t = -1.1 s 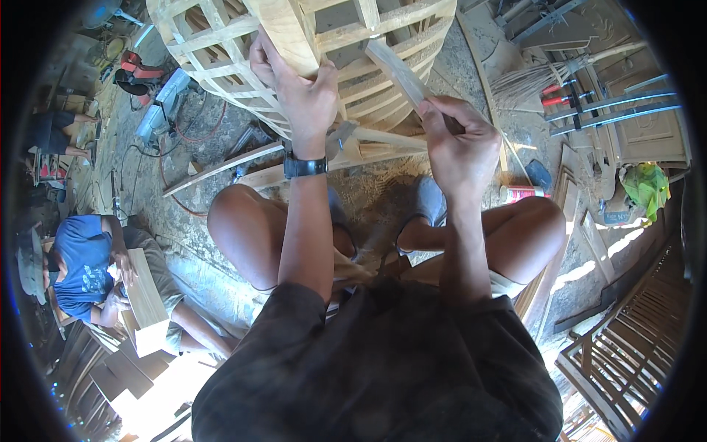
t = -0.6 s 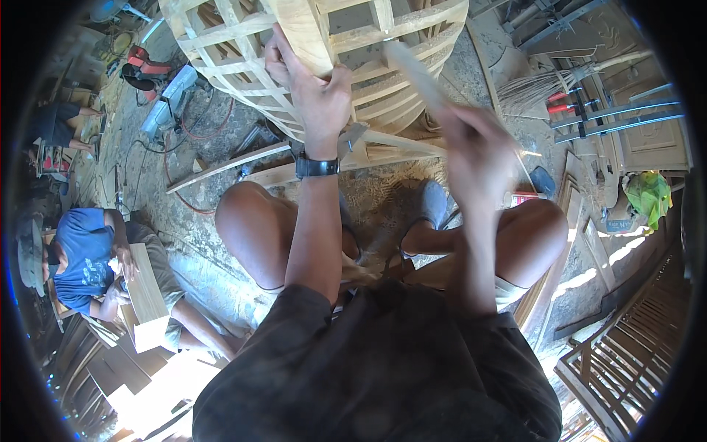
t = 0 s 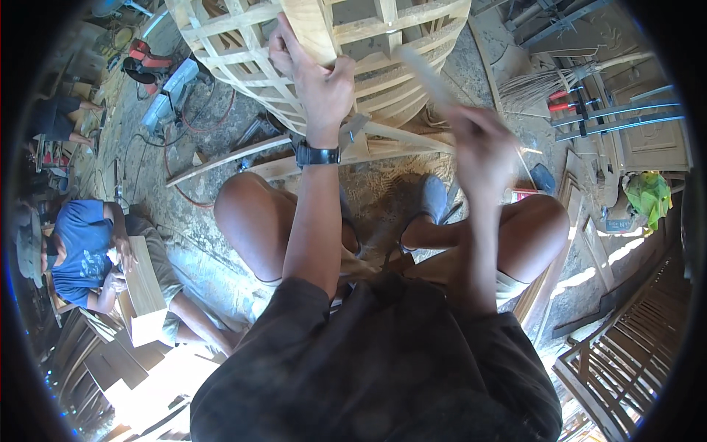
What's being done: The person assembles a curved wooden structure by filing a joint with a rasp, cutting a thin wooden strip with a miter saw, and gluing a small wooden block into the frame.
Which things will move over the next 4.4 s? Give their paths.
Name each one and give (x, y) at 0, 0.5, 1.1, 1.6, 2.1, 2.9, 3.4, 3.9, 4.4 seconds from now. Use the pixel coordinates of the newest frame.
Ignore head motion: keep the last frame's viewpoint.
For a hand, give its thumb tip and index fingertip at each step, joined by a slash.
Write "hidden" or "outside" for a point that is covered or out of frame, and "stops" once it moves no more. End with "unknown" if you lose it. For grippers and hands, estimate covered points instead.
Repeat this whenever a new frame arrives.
flat hand rasp: (431, 82) (421, 94) (429, 97) (453, 82) (420, 75) (412, 93) (443, 96) (419, 73) (467, 92)
left hand: (336, 61)/(277, 17) (343, 56)/(287, 13) (337, 58)/(282, 15) (395, 77)/(378, 62) (351, 59)/(382, 64) (341, 68)/(378, 67) (350, 65)/(367, 63) (353, 60)/(364, 55) (369, 60)/(366, 46)
right hand: (456, 112)/(456, 108) (442, 117)/(444, 112) (449, 123)/(452, 119) (483, 124)/(487, 118) (455, 108)/(456, 104) (443, 127)/(446, 122) (460, 126)/(466, 120) (448, 104)/(447, 98) (480, 107)/(478, 96)

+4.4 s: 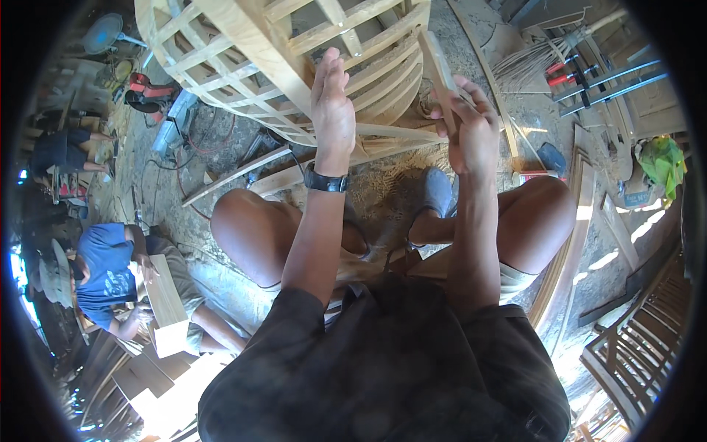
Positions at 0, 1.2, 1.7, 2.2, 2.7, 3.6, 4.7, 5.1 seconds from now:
flat hand rasp: (440, 77) (426, 73) (439, 73) (428, 60) (423, 85) hidden (519, 248) hidden
left hand: (334, 64)/(334, 50) (358, 37)/(345, 51) (363, 37)/(352, 46) (356, 41)/(341, 38) (282, 84)/(279, 71) (271, 123)/(240, 95) outside (202, 201)/(199, 183)
right hand: (454, 89)/(453, 79) (429, 100)/(433, 84) (443, 100)/(447, 84) (423, 87)/(424, 71) (401, 96)/(405, 91) (451, 132)/(461, 128) (355, 186)/(362, 180) (443, 151)/(431, 153)

